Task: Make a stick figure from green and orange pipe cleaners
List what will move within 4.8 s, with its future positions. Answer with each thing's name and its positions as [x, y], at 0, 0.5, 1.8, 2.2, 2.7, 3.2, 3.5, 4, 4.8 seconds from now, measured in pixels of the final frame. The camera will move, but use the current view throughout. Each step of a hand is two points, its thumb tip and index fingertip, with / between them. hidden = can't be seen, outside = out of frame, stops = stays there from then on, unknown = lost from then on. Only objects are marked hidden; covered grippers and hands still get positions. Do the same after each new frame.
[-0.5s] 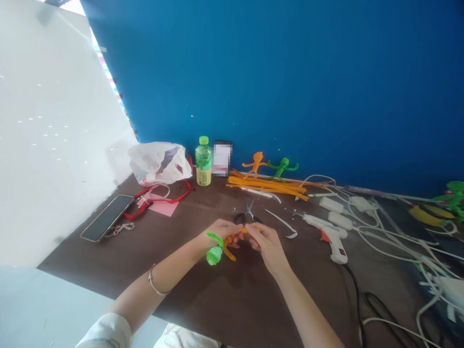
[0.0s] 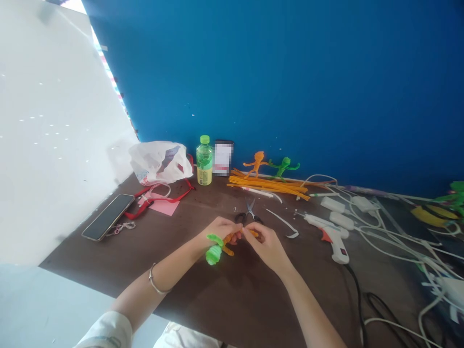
green and orange pipe cleaner figure: [227, 240] [224, 239] [244, 208] [231, 212] [229, 210] [230, 210] [230, 209] [225, 205] [225, 204]
right hand: [244, 229]/[243, 236] [246, 233]/[243, 234] [247, 229]/[245, 231] [248, 229]/[247, 234] [246, 227]/[243, 222] [246, 228]/[243, 223] [249, 225]/[246, 220] [260, 220]/[258, 215] [255, 225]/[251, 219]

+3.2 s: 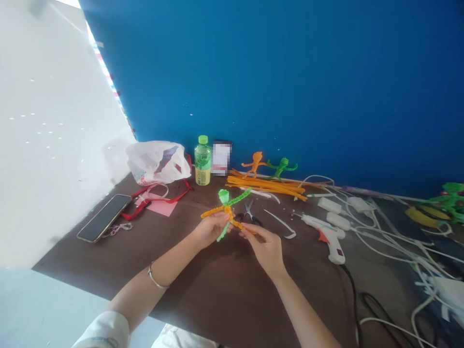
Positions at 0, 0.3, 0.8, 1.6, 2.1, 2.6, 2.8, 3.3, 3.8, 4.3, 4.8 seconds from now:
green and orange pipe cleaner figure: [228, 211] [228, 210] [223, 205] [223, 205] [210, 197] [208, 197] [209, 202] [218, 205] [220, 214] [221, 216] [226, 217]
orange pipe cleaner: hidden hidden hidden hidden hidden hidden [272, 180] [250, 196] [276, 249] stops
left hand: [229, 215]/[233, 216] [229, 214]/[233, 213] [224, 210]/[226, 206] [223, 210]/[225, 206] [215, 202]/[214, 195] [216, 202]/[215, 201] [217, 205]/[211, 199] [214, 213]/[219, 198] [222, 209]/[220, 202] [224, 210]/[223, 205] [229, 215]/[226, 208]
right hand: [244, 229]/[241, 224] [247, 226]/[244, 221] [258, 221]/[256, 216] [253, 226]/[249, 220] [265, 190]/[259, 189] [256, 182]/[253, 184] [262, 177]/[256, 172] [250, 199]/[245, 190] [249, 215]/[242, 207] [240, 219]/[236, 212] [239, 218]/[237, 218]

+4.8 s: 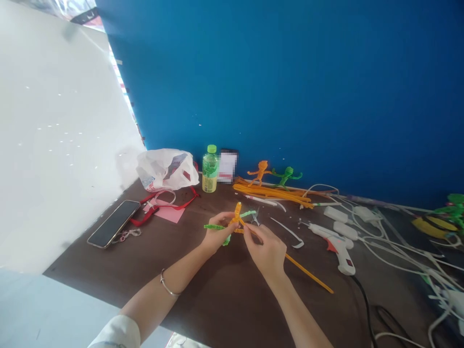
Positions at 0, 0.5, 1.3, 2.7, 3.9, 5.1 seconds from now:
green and orange pipe cleaner figure: [235, 225] [233, 226] [238, 240] [235, 232] [236, 236] [236, 236]
orange pipe cleaner: [287, 256] [288, 257] [251, 233] [284, 231] [286, 235] [288, 231]
left hand: [238, 223]/[235, 216] [235, 221]/[235, 218] [242, 231]/[241, 234] [235, 221]/[236, 223] [240, 224]/[239, 228] [240, 226]/[239, 229]
right hand: [248, 227]/[246, 226] [249, 227]/[248, 228] [252, 233]/[250, 235] [250, 233]/[241, 232] [247, 227]/[245, 232] [250, 230]/[247, 234]

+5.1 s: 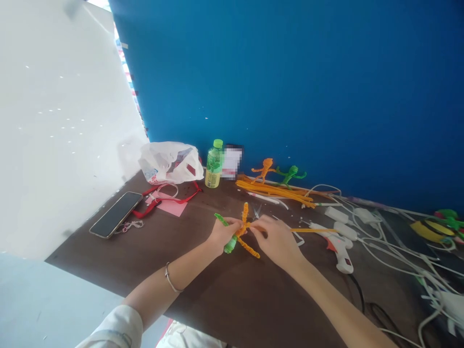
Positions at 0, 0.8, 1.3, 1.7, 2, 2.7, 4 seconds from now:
green and orange pipe cleaner figure: [240, 232] [246, 240] [239, 231] [246, 241] stops
orange pipe cleaner: [294, 229] [305, 226] [300, 240] [259, 236] [309, 240] [259, 236] [260, 232]
left hand: [245, 222]/[243, 225] [253, 233]/[248, 234] [243, 221]/[242, 224] [252, 233]/[248, 234] [253, 232]/[248, 234] [251, 233]/[248, 234] [248, 228]/[245, 228]
right hand: [255, 226]/[252, 230] [263, 226]/[262, 229] [260, 235]/[251, 231] [265, 231]/[265, 236] [263, 229]/[262, 234] [268, 233]/[266, 237] [267, 232]/[265, 236]

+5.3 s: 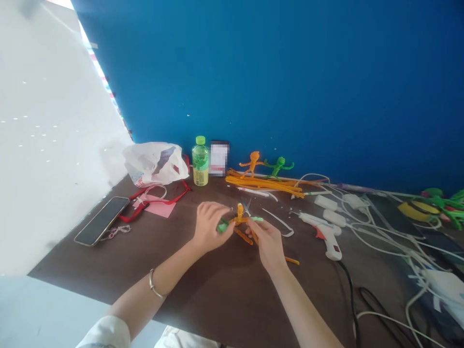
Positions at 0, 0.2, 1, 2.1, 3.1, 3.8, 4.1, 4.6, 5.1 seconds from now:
green and orange pipe cleaner figure: [238, 222] [236, 225] [234, 236] [234, 235] [237, 236] [242, 232] [241, 234] [238, 235] [236, 238]
orange pipe cleaner: [287, 259] [286, 261] [249, 236] [291, 269] [300, 278] [291, 277] [293, 280] [298, 287] [265, 280]
left hand: [230, 222]/[228, 211] [238, 227]/[237, 224] [235, 228]/[236, 232] [236, 226]/[235, 228] [238, 236]/[237, 242] [236, 232]/[239, 233] stops
right hand: [249, 219]/[247, 222] [246, 221]/[245, 224] [246, 224]/[246, 233] [239, 229]/[243, 233] [242, 232]/[242, 233] [243, 228]/[243, 229] stops

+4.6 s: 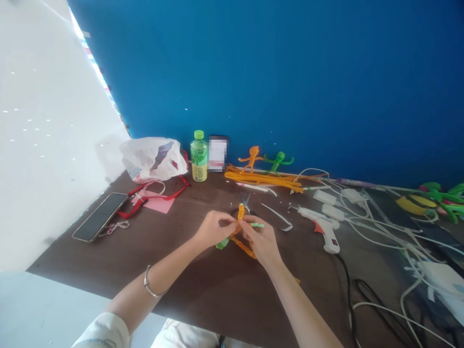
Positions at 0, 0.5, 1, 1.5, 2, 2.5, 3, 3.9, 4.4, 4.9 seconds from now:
green and orange pipe cleaner figure: [237, 230] [235, 233] [233, 235] [233, 240] [228, 227] [225, 231] [225, 230] [228, 218] [227, 220] [226, 223]
orange pipe cleaner: [297, 280] [264, 273] [263, 271] [266, 273] [269, 252] [274, 250] [283, 205] [240, 207] [241, 208] [242, 211]
left hand: [235, 224]/[238, 228] [236, 225]/[238, 229] [238, 227]/[236, 231] [236, 231]/[236, 229] [235, 215]/[237, 217] [233, 220]/[234, 221] [236, 219]/[235, 221] [234, 204]/[235, 206] [237, 208]/[238, 210] [237, 210]/[237, 213]
right hand: [242, 221]/[242, 221] [242, 222]/[241, 224] [239, 224]/[237, 227] [238, 223]/[237, 226] [239, 215]/[240, 220] [240, 219]/[238, 225] [238, 211]/[237, 214] [242, 206]/[242, 209] [242, 208]/[243, 210] [243, 210]/[243, 214]

